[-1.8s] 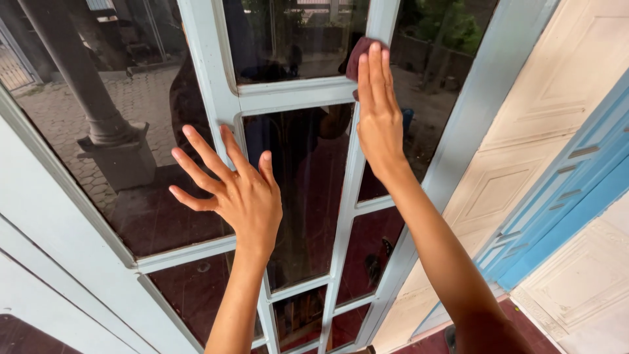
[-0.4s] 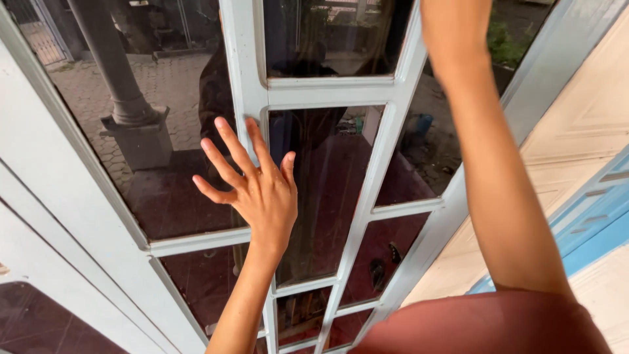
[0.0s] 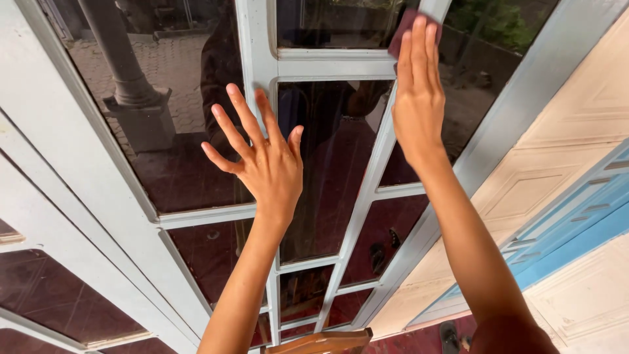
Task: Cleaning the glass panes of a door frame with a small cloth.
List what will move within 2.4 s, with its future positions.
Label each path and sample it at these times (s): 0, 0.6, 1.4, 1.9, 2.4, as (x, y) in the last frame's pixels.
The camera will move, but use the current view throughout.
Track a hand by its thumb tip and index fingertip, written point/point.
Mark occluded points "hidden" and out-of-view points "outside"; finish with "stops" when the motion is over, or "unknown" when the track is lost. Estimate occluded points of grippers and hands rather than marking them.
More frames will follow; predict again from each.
small maroon cloth: (412, 35) (367, 42) (306, 51) (309, 0) outside
left hand: (299, 124)/(255, 96) (301, 126)/(263, 93) (290, 128)/(273, 94) (297, 129)/(278, 96) (299, 132)/(271, 100)

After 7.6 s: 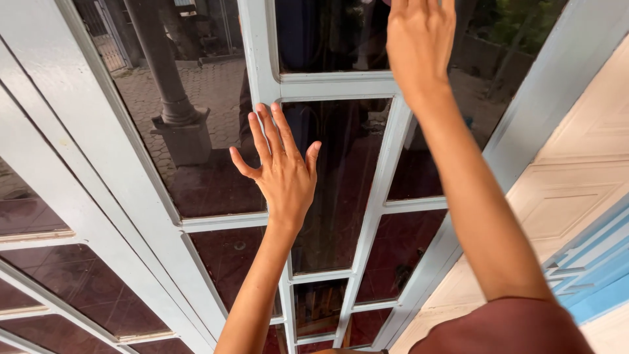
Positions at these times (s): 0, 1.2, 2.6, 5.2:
small maroon cloth: hidden (307, 49) outside hidden
left hand: (317, 139)/(273, 109) (283, 151)/(264, 120) (90, 86)/(77, 41) (98, 107)/(101, 84)

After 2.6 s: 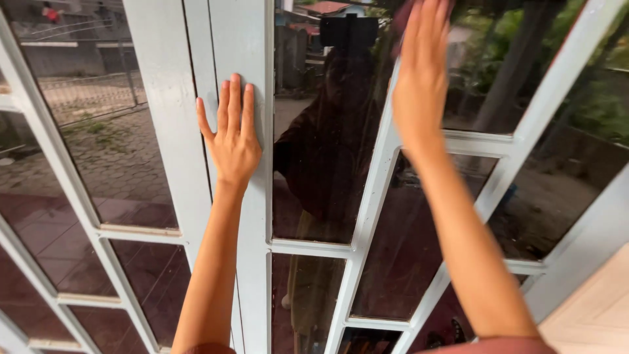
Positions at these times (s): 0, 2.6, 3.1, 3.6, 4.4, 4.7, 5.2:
small maroon cloth: (414, 20) hidden hidden hidden (222, 47) (259, 140) (252, 87)
left hand: (239, 114)/(246, 82) (238, 131)/(248, 114) (244, 129)/(250, 112) (237, 129)/(246, 110) (223, 122)/(230, 105) (232, 120)/(233, 98) (226, 121)/(238, 99)

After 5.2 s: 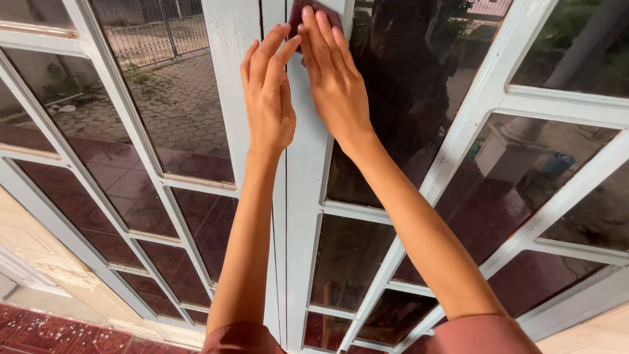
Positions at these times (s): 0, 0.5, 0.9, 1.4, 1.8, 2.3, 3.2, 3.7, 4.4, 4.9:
small maroon cloth: (313, 20) (312, 137) (313, 139) (325, 204) (357, 214) (321, 211) (350, 217) (370, 205) (380, 124) (374, 178)
left hand: (281, 66)/(298, 35) (293, 74)/(312, 44) (291, 82)/(303, 54) (312, 101)/(317, 73) (316, 105)/(315, 79) (318, 111)/(317, 92) (314, 113)/(317, 99) unknown
right hand: (314, 62)/(308, 28) (314, 156)/(306, 141) (311, 160)/(303, 139) (333, 217)/(319, 204) (360, 227)/(353, 211) (325, 227)/(320, 208) (352, 231)/(347, 212) (377, 220)/(364, 202) (397, 137)/(378, 121) (369, 194)/(370, 171)

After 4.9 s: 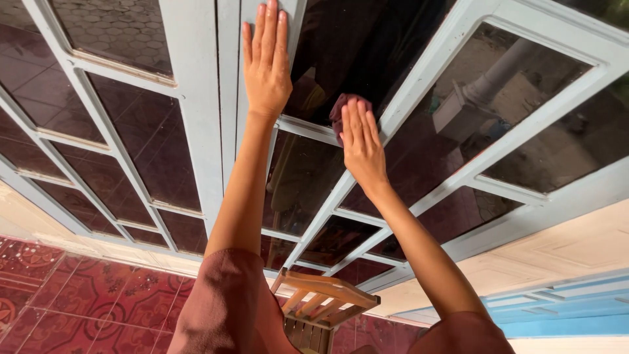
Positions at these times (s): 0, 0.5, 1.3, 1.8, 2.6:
small maroon cloth: (349, 114) (373, 70) outside (365, 54) (361, 141)
right hand: (341, 131)/(347, 106) (457, 2)/outside outside (375, 69)/(365, 50) (364, 152)/(359, 137)

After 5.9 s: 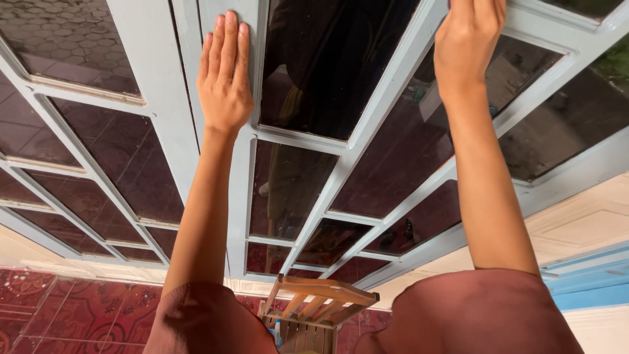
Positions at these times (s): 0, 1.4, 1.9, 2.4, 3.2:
small maroon cloth: hidden (303, 87) (297, 38) hidden hidden
right hand: (461, 1)/outside (312, 99)/(298, 80) (314, 59)/(303, 35) outside unknown

